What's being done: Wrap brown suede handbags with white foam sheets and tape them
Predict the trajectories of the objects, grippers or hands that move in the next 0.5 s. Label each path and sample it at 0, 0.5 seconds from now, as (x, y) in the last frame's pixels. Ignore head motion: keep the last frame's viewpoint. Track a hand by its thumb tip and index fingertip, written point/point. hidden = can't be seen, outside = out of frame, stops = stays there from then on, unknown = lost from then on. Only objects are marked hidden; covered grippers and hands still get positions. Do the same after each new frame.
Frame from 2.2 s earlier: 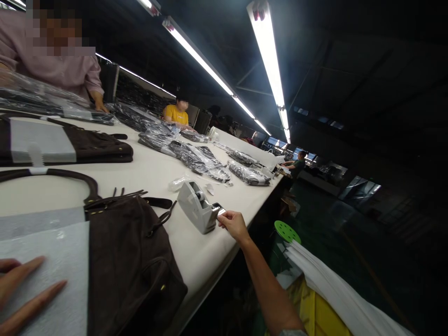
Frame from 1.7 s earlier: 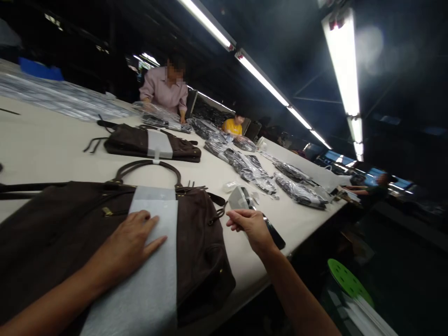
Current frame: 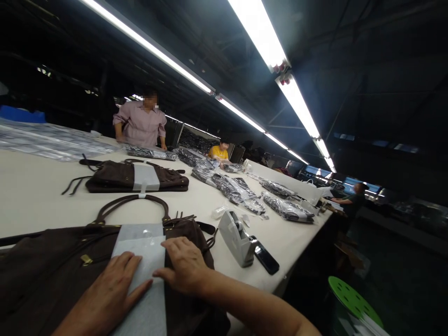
left hand: (149, 278)/(143, 265) (145, 286)/(141, 260)
right hand: (151, 279)/(160, 249) (186, 322)/(183, 287)

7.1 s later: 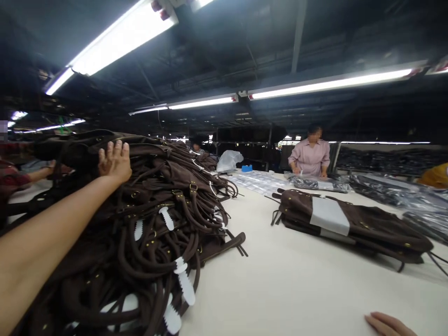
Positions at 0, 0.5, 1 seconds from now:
brown suede handbag: (105, 151) (113, 147) (123, 142)

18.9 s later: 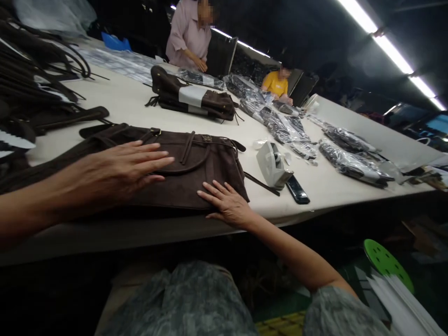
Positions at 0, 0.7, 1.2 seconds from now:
left hand: (151, 186)/(165, 168) (159, 197)/(174, 182) (159, 197)/(171, 181)
right hand: (204, 219)/(196, 193) (215, 187)/(221, 162) (235, 180)/(241, 174)

